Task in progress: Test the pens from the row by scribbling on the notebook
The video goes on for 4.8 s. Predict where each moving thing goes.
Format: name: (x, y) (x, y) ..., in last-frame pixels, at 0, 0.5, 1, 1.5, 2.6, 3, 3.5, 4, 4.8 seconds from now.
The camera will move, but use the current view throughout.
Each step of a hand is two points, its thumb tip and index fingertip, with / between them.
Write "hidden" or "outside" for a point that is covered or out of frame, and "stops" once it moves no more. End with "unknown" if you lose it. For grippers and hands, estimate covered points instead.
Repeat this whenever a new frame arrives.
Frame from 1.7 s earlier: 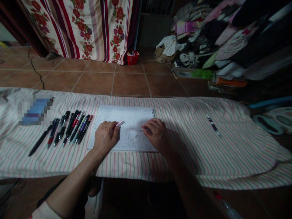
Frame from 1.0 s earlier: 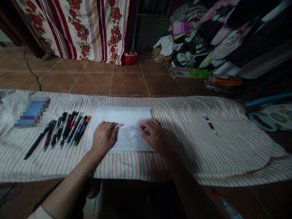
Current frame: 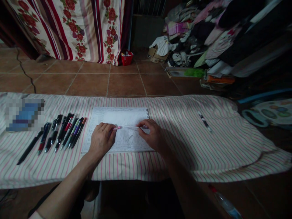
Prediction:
pink pen barrel: (116, 128) (117, 129) (117, 128) (117, 128) (119, 128) (121, 128) (121, 128) (123, 128) (118, 127)
left hand: (116, 130)/(116, 129) (117, 131)/(117, 129) (116, 130)/(117, 129) (117, 130)/(117, 128) (119, 131)/(120, 128) (122, 131)/(123, 128) (122, 131)/(123, 129) (122, 132)/(123, 130) (119, 130)/(121, 128)
right hand: (140, 128)/(139, 128) (140, 127)/(138, 126) (142, 124)/(142, 123) (141, 125)/(141, 125) (137, 127)/(137, 126) (135, 126)/(135, 126) (134, 125)/(135, 126) (135, 125)/(135, 126) (144, 125)/(141, 124)

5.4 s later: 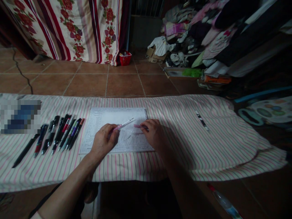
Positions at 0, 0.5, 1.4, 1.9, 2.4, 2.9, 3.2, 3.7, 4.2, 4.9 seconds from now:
white ink refill: (126, 123) (125, 122) (121, 120) (120, 120) (120, 120) (119, 119) (120, 119) (122, 122) (126, 125) (125, 123)
small pen spring: (129, 137) (129, 137) (129, 137) (129, 137) (128, 137) (131, 126) (136, 116) (134, 114) (133, 117) (133, 117)
right hand: (141, 127)/(140, 127) (141, 126)/(139, 126) (140, 128)/(139, 127) (133, 131)/(130, 132) (128, 137)/(127, 138) (132, 126)/(133, 127) (136, 119)/(136, 116) (139, 114)/(140, 115) (138, 115)/(138, 115) (137, 116)/(137, 115)

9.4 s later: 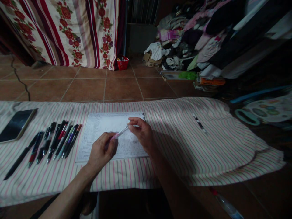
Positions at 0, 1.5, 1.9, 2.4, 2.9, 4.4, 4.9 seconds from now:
pink pen barrel: (114, 137) (110, 133) (108, 133) (110, 133) (119, 137) (112, 134) (118, 137)
white ink refill: (122, 130) (116, 124) (112, 123) (114, 122) (125, 127) (117, 123) (123, 127)
pink pen tip section: (134, 131) (134, 131) (134, 131) (134, 124) (124, 123) (125, 132) (128, 140)
small pen spring: (128, 126) (119, 119) (114, 118) (116, 117) hidden (120, 118) (126, 121)
left hand: (114, 140)/(116, 136) (112, 134)/(112, 133) (110, 133)/(111, 132) (113, 134)/(114, 133) (120, 138)/(122, 137) (114, 135)/(116, 134) (121, 138)/(122, 137)
right hand: (129, 125)/(128, 120) (137, 125)/(134, 125) (135, 131)/(133, 131) (135, 123)/(134, 121) (125, 128)/(124, 129) (128, 132)/(126, 132) (137, 130)/(134, 129)

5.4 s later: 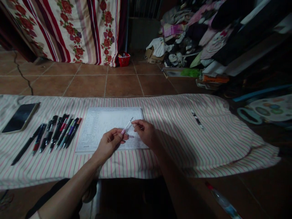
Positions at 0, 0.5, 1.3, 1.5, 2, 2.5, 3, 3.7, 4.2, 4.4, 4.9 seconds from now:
pink pen barrel: (122, 132) (122, 133) (122, 134) (122, 133) (121, 133) (122, 133) (122, 132) (122, 132) (121, 131) (120, 132) (116, 134)
left hand: (125, 133)/(126, 134) (125, 134)/(125, 134) (125, 135)/(125, 135) (124, 134)/(125, 134) (123, 133)/(124, 138) (122, 132)/(122, 141) (122, 132)/(124, 140) (122, 132)/(124, 138) (122, 133)/(124, 137) (123, 133)/(124, 137) (121, 135)/(121, 139)
right hand: (134, 125)/(131, 125) (128, 126)/(127, 127) (126, 126)/(126, 130) (129, 124)/(128, 128) (128, 125)/(127, 128) (126, 126)/(125, 128) (125, 127)/(124, 129) (125, 126)/(124, 127) (124, 126)/(123, 128) (124, 126)/(123, 128) (131, 119)/(131, 123)

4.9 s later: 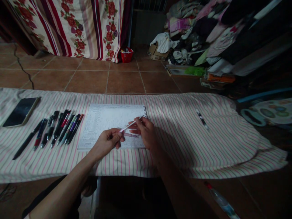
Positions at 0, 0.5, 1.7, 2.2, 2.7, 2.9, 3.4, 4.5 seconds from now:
pink pen barrel: (120, 132) (110, 129) (109, 128) stops
white ink refill: (131, 124) (131, 128) (131, 126) (132, 121) (130, 127) (130, 130) (130, 131) (137, 124)
pink pen tip section: hidden (132, 134) hidden (129, 120) (128, 122) (128, 123) (128, 125) (115, 127)
left hand: (125, 133)/(124, 137) (111, 131)/(111, 129) (107, 129)/(111, 128) (106, 129)/(110, 129) (108, 130)/(110, 128) (108, 130)/(110, 128) (108, 129)/(110, 128) (106, 130)/(109, 128)
right hand: (134, 117)/(135, 121) (132, 122)/(132, 126) (132, 119)/(132, 124) (136, 114)/(135, 119) (131, 120)/(131, 125) (129, 123)/(132, 129) (127, 124)/(133, 131) (115, 133)/(114, 128)

